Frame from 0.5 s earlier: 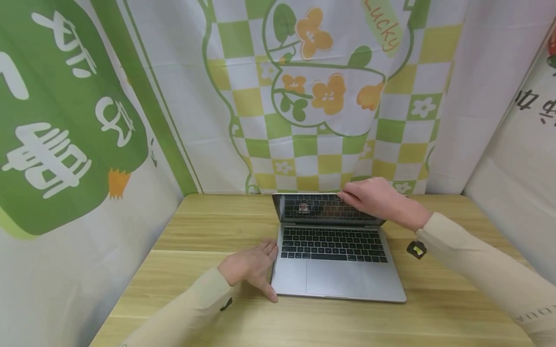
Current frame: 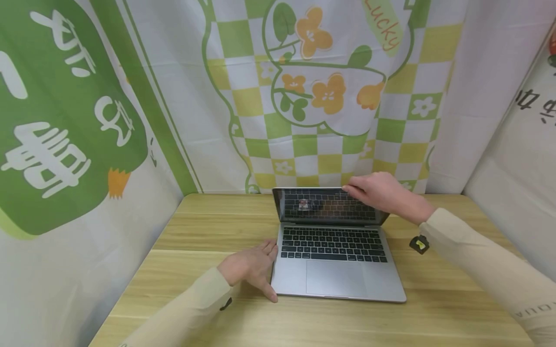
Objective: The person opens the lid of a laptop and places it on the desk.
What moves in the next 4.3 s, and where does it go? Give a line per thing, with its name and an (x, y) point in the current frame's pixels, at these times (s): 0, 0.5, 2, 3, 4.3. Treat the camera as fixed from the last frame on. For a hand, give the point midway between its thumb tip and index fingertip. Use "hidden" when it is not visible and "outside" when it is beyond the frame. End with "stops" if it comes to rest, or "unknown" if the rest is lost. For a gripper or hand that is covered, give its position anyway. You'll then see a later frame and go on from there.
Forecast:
right hand: (342, 193) (345, 192) (351, 169) (357, 163) (361, 160)

